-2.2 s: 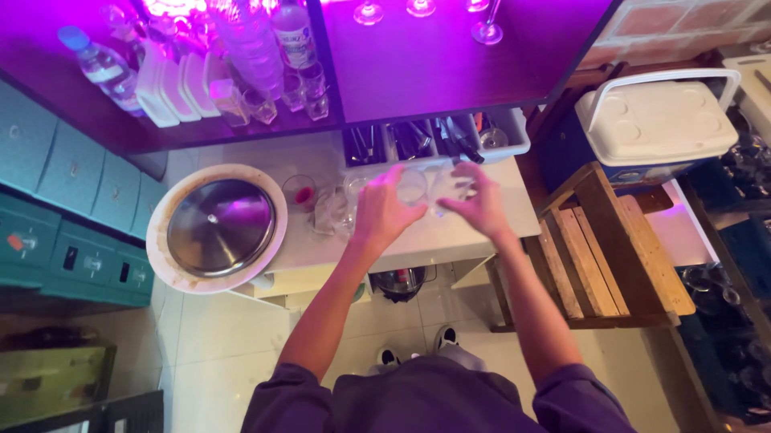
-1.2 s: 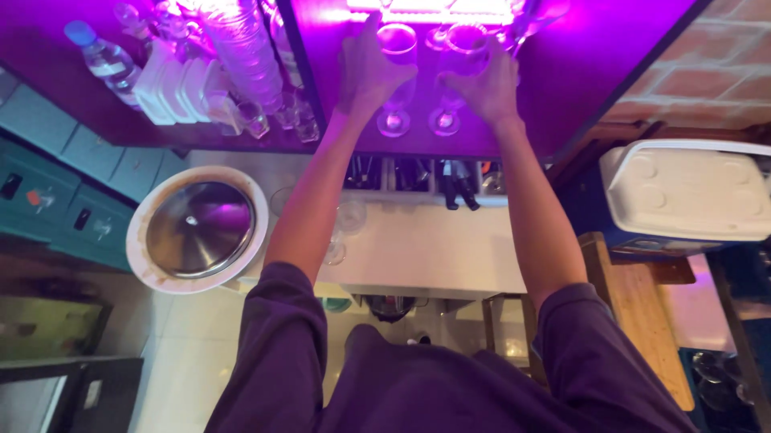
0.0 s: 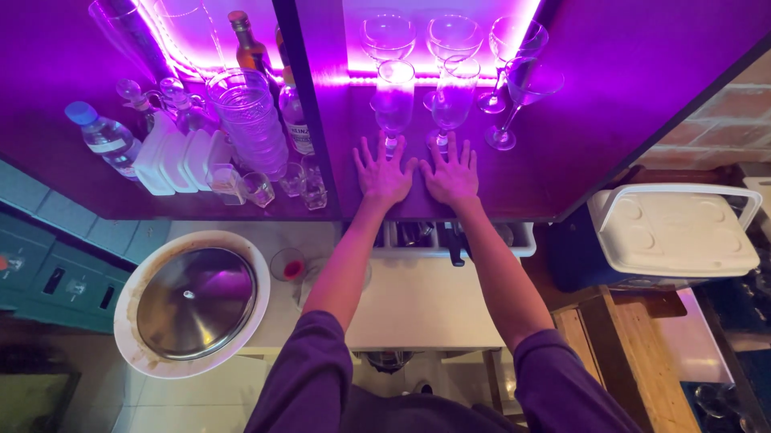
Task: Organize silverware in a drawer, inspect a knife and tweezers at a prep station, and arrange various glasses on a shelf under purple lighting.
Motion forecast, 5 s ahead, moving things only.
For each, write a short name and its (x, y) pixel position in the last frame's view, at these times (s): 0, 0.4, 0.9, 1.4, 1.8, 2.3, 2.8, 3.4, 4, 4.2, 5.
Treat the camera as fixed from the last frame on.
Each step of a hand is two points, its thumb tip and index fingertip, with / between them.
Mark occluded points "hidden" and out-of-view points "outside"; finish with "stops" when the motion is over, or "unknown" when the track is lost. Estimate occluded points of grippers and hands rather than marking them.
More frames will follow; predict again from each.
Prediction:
tall stemmed glass: (452, 102) (450, 86) stops
wide stemmed goblet: (332, 288) (332, 288) (332, 288) (332, 288) (332, 288) (332, 288) (332, 288) (334, 283) (336, 286) (332, 289) (387, 188)
short stack of clear glasses: (352, 262) (352, 262) (352, 262) (352, 262) (352, 262) (352, 262) (352, 262) (362, 263) (356, 271) (359, 276) (476, 202)
left hand: (415, 161)/(401, 135) (411, 146)/(396, 119) (412, 150)/(396, 123) (412, 154)/(400, 128) (412, 161)/(400, 136) (406, 199)/(396, 171) (392, 324)/(390, 301) (344, 316)/(303, 287) (343, 316)/(310, 283) (342, 318)/(311, 284) (407, 221)/(366, 182)
right hand: (420, 163)/(431, 135) (416, 148)/(429, 121) (416, 151)/(429, 125) (412, 159)/(428, 134) (415, 165)/(433, 141) (415, 199)/(426, 172) (398, 296)/(403, 271) (355, 289)/(377, 250) (335, 288)/(363, 254) (339, 293)/(367, 259) (446, 232)/(492, 188)

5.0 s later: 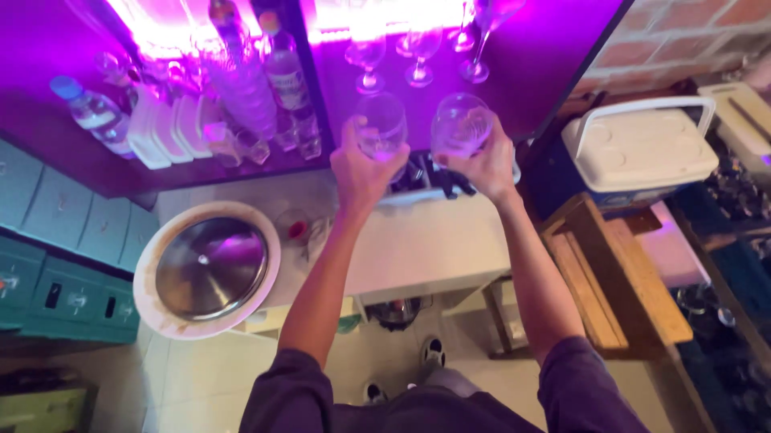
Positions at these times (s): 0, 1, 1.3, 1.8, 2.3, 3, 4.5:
wide stemmed goblet: (379, 130) (394, 86) (393, 86) (394, 88) (385, 90) stops
short stack of clear glasses: (461, 127) (449, 88) (448, 87) (448, 90) (439, 91) stops
shot glass with small spoon: (308, 142) (308, 142) (308, 142) (308, 142) (308, 142) (308, 142) (302, 170)
left hand: (405, 146)/(364, 118) (413, 108)/(375, 82) (398, 121)/(377, 99) (399, 123)/(388, 110) (394, 165)/(371, 141) (306, 198)/(292, 185) (265, 185)/(269, 174)
right hand: (439, 157)/(474, 112) (431, 114)/(455, 76) (435, 120)/(452, 96) (437, 124)/(453, 100) (447, 148)/(459, 126) (333, 191)/(338, 175) (274, 174)/(301, 163)

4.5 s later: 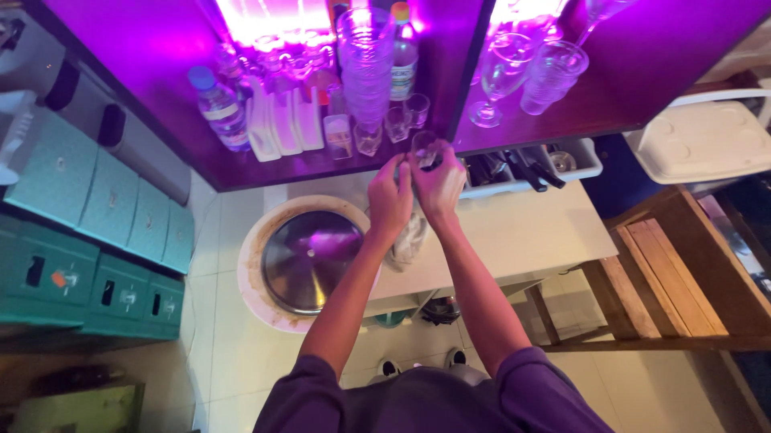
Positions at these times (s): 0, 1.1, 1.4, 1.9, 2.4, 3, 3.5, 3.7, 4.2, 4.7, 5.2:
shot glass with small spoon: (425, 150) (479, 233) stops
amber-tinted shot glass: (367, 138) (367, 138) (367, 138) (367, 138) (367, 138) (370, 137) (381, 147) (407, 165) (447, 239) stops
clear shot glass: (396, 124) (396, 124) (396, 124) (396, 124) (396, 124) (407, 119) (418, 141) (445, 162) (542, 203) (531, 233) (528, 224)
left hand: (407, 163)/(404, 153) (460, 237)/(453, 228) (456, 235)/(450, 226) (429, 183)/(418, 178) (398, 143)/(360, 128) (390, 142)/(361, 129) (403, 156)/(377, 143) (430, 174)/(404, 158) (466, 245)/(448, 231) (468, 252)/(449, 236) (447, 184)/(421, 167)
right hand: (410, 153)/(436, 141) (469, 241)/(478, 225) (469, 244)/(479, 225) (481, 253)/(491, 249) (435, 171)/(444, 163) (396, 129)/(419, 117) (407, 153)/(431, 130) (429, 176)/(453, 159) (522, 212)/(540, 202) (512, 243)/(525, 233) (522, 232)/(540, 207)

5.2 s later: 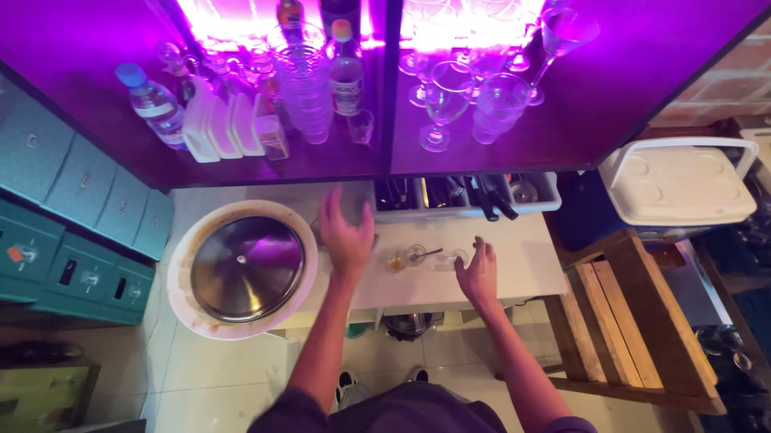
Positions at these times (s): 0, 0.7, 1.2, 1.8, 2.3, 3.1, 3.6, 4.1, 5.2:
clear shot glass: (360, 126) (346, 128) (351, 242) (375, 267) stops
tall stack of textured glasses: (306, 91) (306, 91) (306, 91) (306, 91) (306, 91) (313, 69) (323, 82) (335, 94) (408, 137)
left hand: (366, 206)/(339, 186) (356, 135)/(335, 118) (362, 247)/(342, 228) (383, 276)/(368, 261) (375, 281)/(350, 250) (287, 79)/(279, 72) (276, 75)/(278, 73) (315, 103)/(297, 83) (438, 160)/(400, 101)
right hand: (459, 260)/(479, 236) (383, 233)/(394, 211) (394, 231)/(401, 213) (427, 237)/(432, 221) (375, 210)/(376, 190) (351, 100)/(343, 95) (356, 101)/(341, 100) (304, 134)/(345, 102) (378, 192)/(417, 148)

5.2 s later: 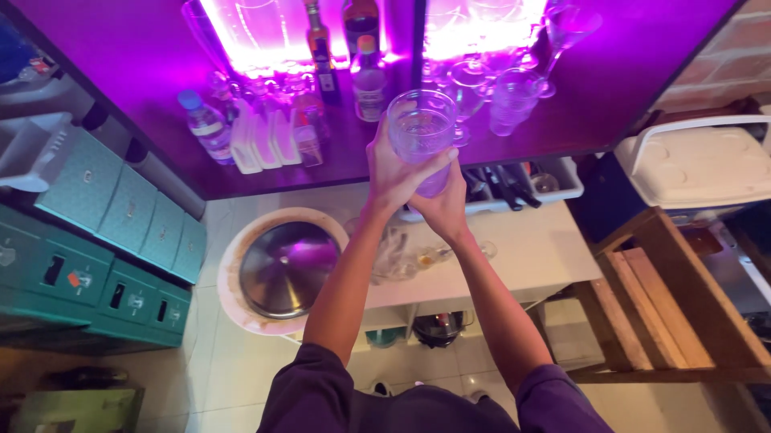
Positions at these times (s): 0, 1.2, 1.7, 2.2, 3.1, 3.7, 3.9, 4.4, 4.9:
tall stack of textured glasses: (424, 135) (540, 40) (543, 60) (548, 59) (564, 8) (545, 13) (538, 22) (538, 26) (566, 16)
left hand: (453, 150)/(415, 103) (594, 52)/(554, 12) (591, 71)/(550, 36) (600, 64)/(558, 33) outside (597, 4)/outside (588, 18)/outside (589, 22)/outside (575, 61)/(520, 33)
right hand: (400, 187)/(432, 145) (561, 137)/(593, 106) (554, 102)/(591, 75) (569, 117)/(630, 73) (578, 66)/(601, 23) (574, 72)/(617, 33) (570, 82)/(611, 48) (591, 58)/(637, 23) outside

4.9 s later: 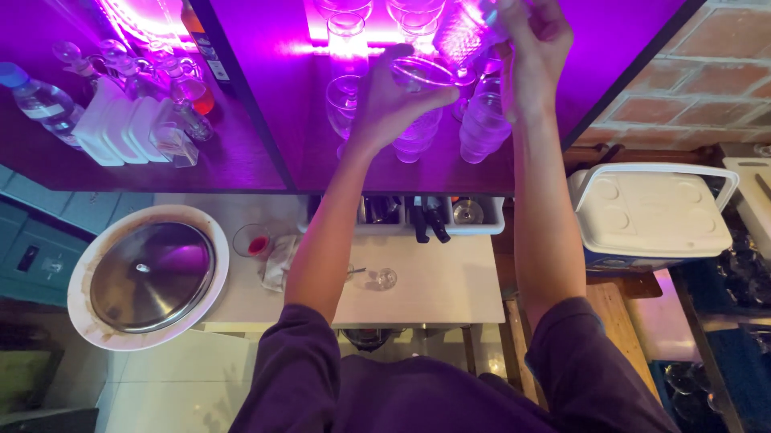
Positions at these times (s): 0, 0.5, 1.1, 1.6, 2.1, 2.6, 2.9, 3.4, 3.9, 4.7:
short stack of clear glasses: (414, 135) (414, 135) (414, 135) (414, 135) (414, 135) (414, 135) (414, 135) (414, 114) (414, 111) (399, 114)
tall stack of textured glasses: (464, 34) (375, 52) (389, 48) (470, 61) (516, 71) (503, 95) (500, 98) (497, 105) (492, 109) (493, 112)
left hand: (453, 96)/(406, 47) (414, 53)/(357, 7) (429, 54)/(371, 8) (501, 86)/(464, 13) (427, 142)/(408, 120) (421, 164)/(385, 130) (424, 159)/(385, 121) (427, 150)/(377, 113) stops
right hand: (499, 6)/outside (405, 96)/(433, 74) (402, 113)/(451, 66) (454, 108)/(493, 30) (485, 85)/(544, 45) (481, 105)/(529, 77) (480, 106)/(522, 89) (473, 107)/(526, 85) (453, 148)/(494, 132) (455, 147)/(505, 128)

